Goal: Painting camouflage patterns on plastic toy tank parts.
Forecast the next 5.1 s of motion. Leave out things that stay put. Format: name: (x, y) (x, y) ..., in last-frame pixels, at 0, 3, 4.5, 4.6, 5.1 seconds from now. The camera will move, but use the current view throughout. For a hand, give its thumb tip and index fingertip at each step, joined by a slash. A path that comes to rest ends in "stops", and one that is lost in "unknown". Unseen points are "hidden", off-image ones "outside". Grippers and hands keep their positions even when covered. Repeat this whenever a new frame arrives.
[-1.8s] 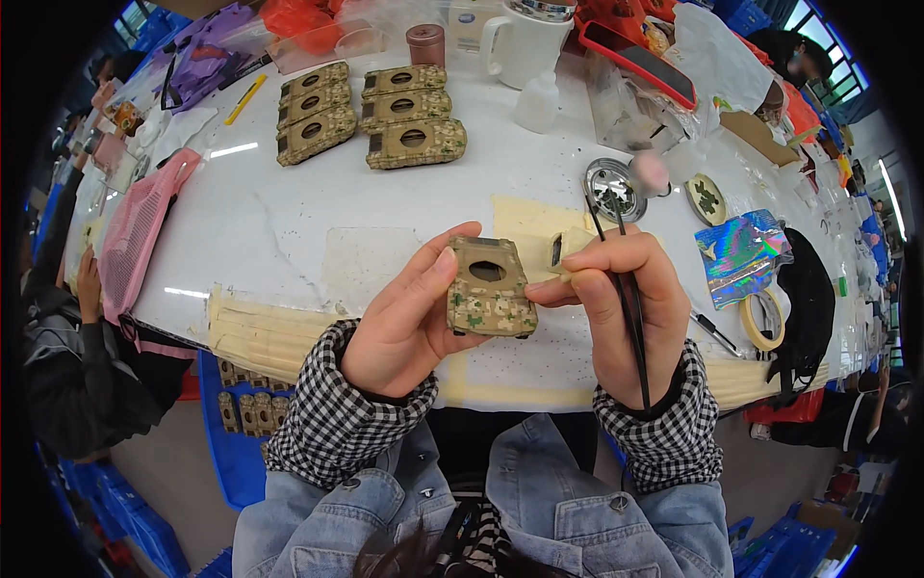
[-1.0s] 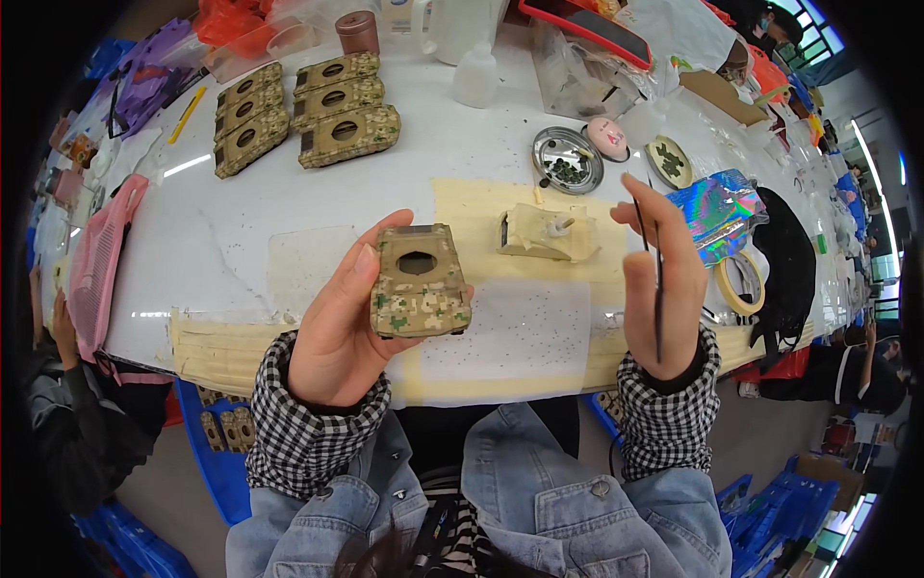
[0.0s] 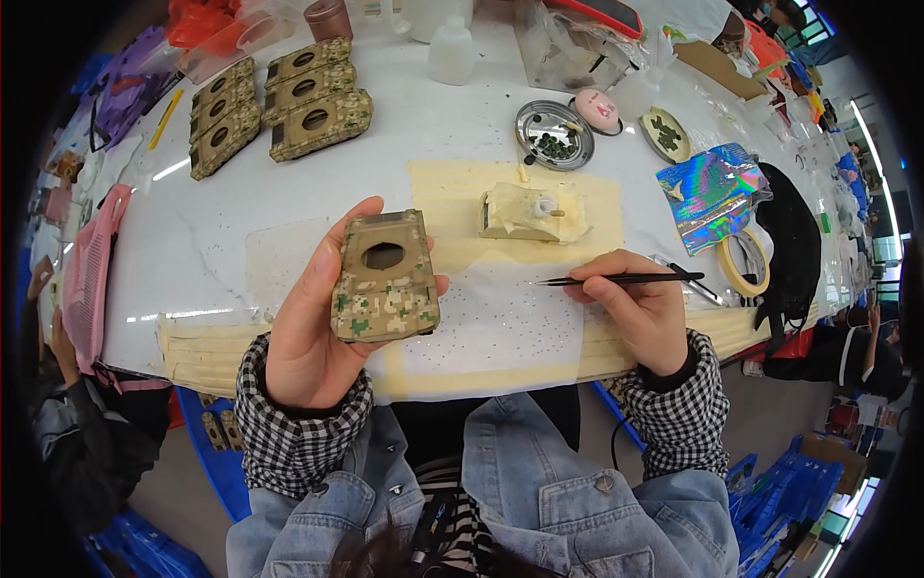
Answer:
camouflage toy tank hull: (385, 276) (386, 277) (409, 267) stops
black tweezers: (621, 279) hidden (594, 264) (576, 258) (572, 262)
left hand: (311, 241)/(384, 202) (312, 239)/(381, 203) (339, 233)/(393, 204) stops

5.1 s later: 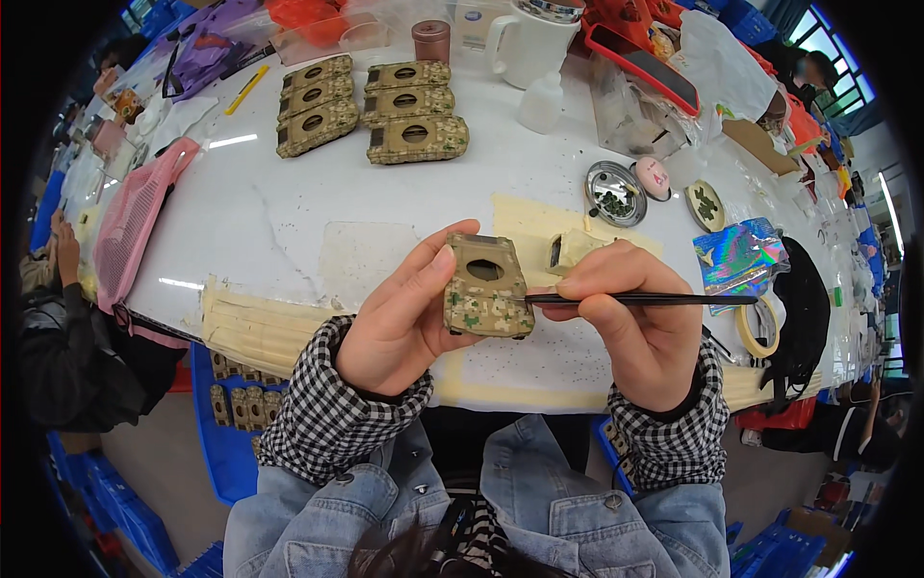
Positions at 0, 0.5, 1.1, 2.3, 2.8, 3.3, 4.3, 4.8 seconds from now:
black tweezers: (637, 299) (637, 301) (632, 311) (633, 311) (632, 312) (634, 309) (718, 298) (673, 297)
right hand: (574, 309)/(568, 293) (573, 308)/(569, 292) (564, 322)/(564, 291) (564, 323)/(563, 296) (565, 323)/(565, 294) (566, 321)/(566, 294) (672, 269)/(680, 255) (637, 271)/(654, 250)

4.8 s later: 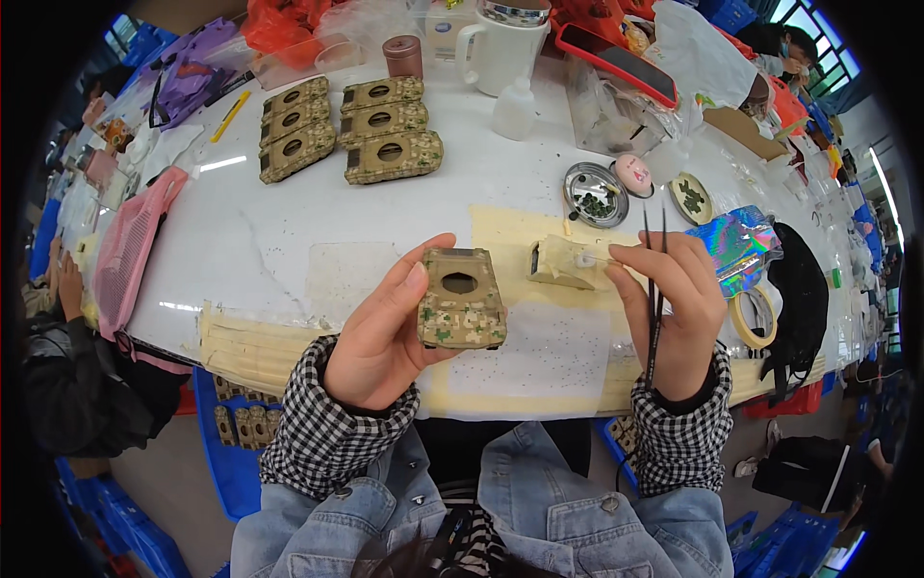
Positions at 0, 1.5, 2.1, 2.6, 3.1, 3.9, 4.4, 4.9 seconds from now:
camouflage toy tank hull: (461, 298) (459, 301) (431, 282) (427, 281) (430, 283) stops
black tweezers: (655, 296) (672, 285) (686, 317) (609, 382) (585, 373) stops
thin glue applicator stick: (602, 262) (608, 247) (587, 248) stops
left hand: (409, 263)/(454, 240) (411, 266)/(461, 243) (375, 252)/(436, 229) stops
right hand: (618, 272)/(632, 250) (626, 246)/(634, 239) (666, 316)/(678, 242) (573, 391)/(572, 374) (539, 384)/(544, 368) unknown

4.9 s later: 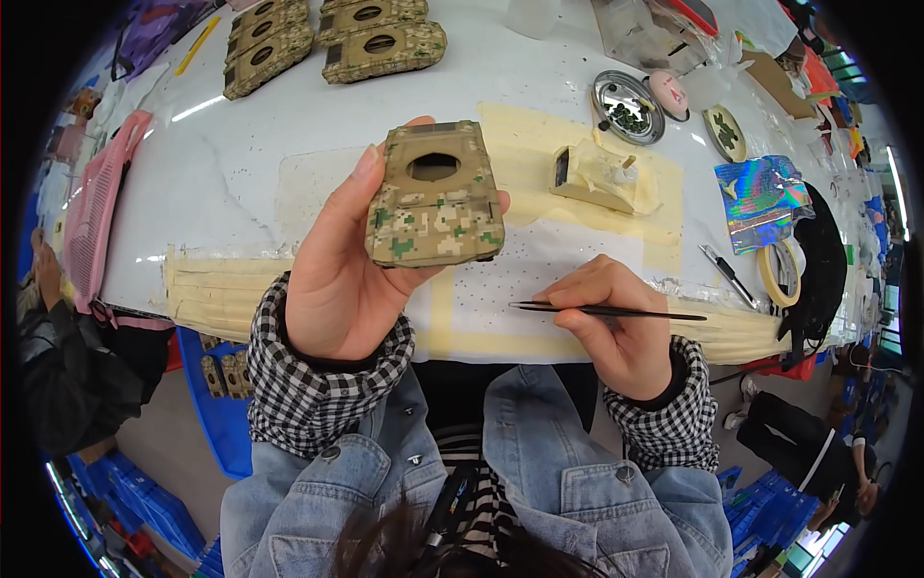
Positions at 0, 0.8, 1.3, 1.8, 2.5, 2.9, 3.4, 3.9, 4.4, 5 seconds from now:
camouflage toy tank hull: (435, 192) (436, 192) (469, 234) (497, 257) (481, 228) stops
black tweezers: (610, 309) (612, 307) (716, 259) (655, 191) (670, 216) (650, 227) (668, 223) (655, 212) (653, 198) (653, 194)

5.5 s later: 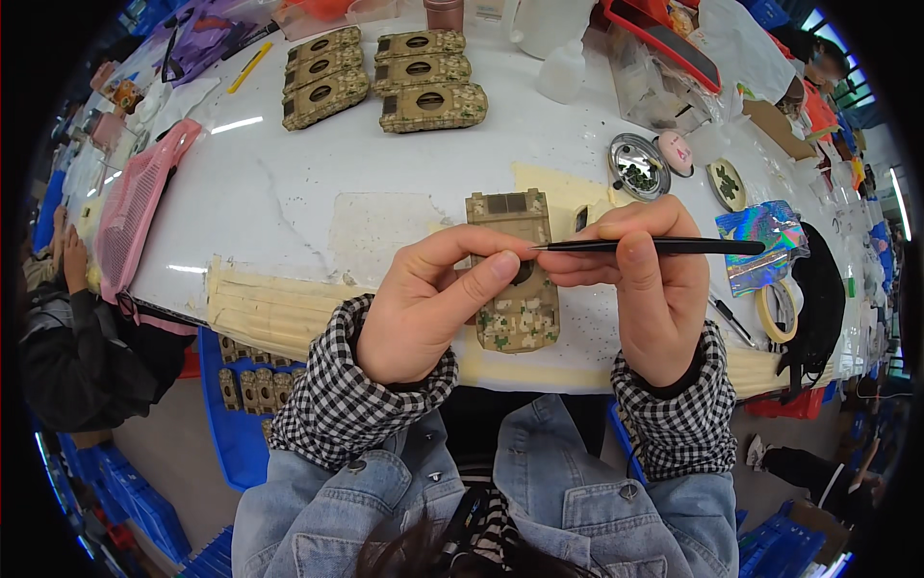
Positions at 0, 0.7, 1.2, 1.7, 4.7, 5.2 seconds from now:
black tweezers: (650, 246) (669, 259) (656, 306) (657, 304) (666, 322) (666, 325)
left hand: (502, 262)/(529, 251) (484, 242)/(524, 229) (475, 228)/(520, 206) unknown
right hand: (633, 234)/(612, 229) (662, 247)/(641, 235) (601, 309)/(605, 282) (596, 306)/(600, 280) (593, 342)/(603, 303) (590, 346)/(600, 304)

